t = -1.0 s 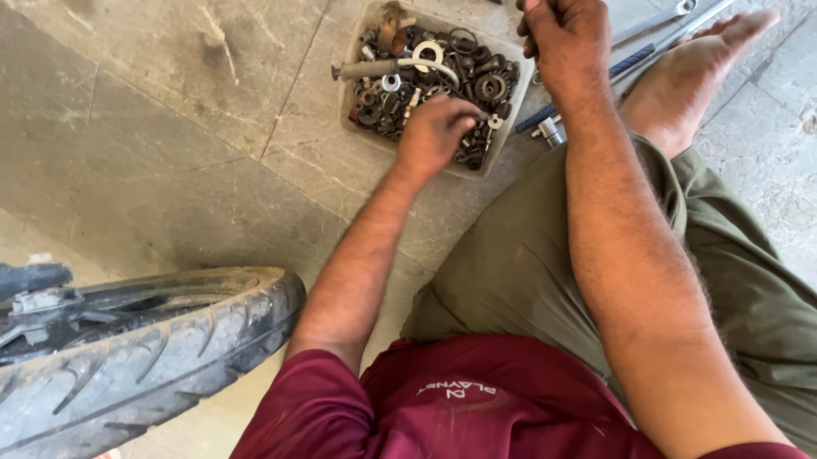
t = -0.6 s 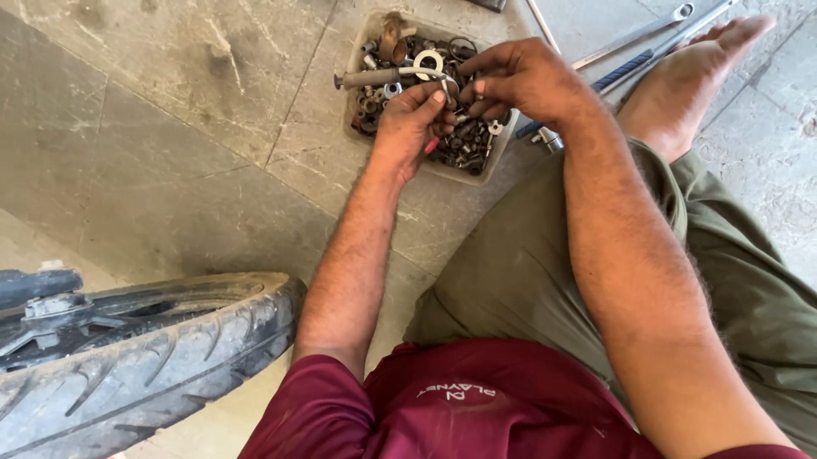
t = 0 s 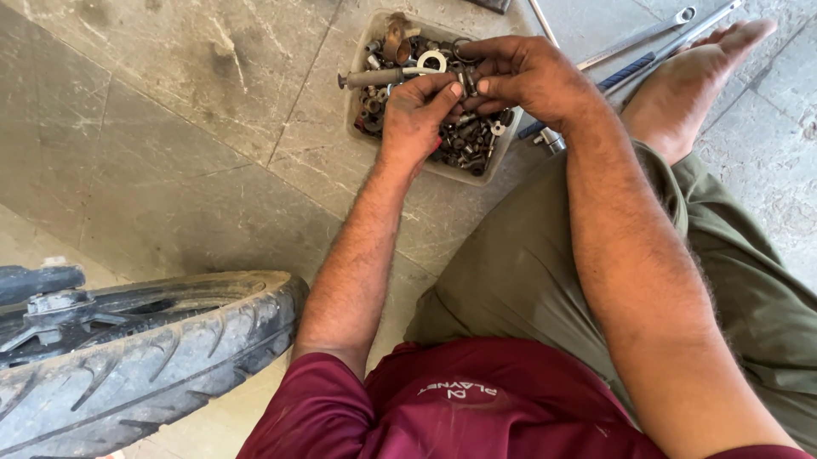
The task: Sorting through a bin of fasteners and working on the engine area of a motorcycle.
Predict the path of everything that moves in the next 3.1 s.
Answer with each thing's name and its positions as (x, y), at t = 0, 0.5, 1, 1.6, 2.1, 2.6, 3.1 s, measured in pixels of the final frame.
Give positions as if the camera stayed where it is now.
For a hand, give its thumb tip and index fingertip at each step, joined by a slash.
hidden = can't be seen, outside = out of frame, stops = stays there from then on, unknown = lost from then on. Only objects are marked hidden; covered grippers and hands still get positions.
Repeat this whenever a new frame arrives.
small metal washer: (461, 83) (464, 78) (468, 75) (478, 83) (545, 103) (717, 214) outside
short dark bolt: (471, 83) (471, 79) (475, 78) (485, 87) (548, 112) (713, 222) outside
left hand: (457, 87)/(462, 82) (460, 80)/(462, 70) (462, 78)/(466, 70) (473, 85)/(476, 80) (539, 111)/(539, 110) (718, 216)/(719, 197) outside
right hand: (481, 86)/(462, 52) (481, 78)/(473, 59) (483, 80)/(478, 64) (492, 89)/(487, 72) (555, 122)/(552, 97) (742, 225)/(732, 193) outside

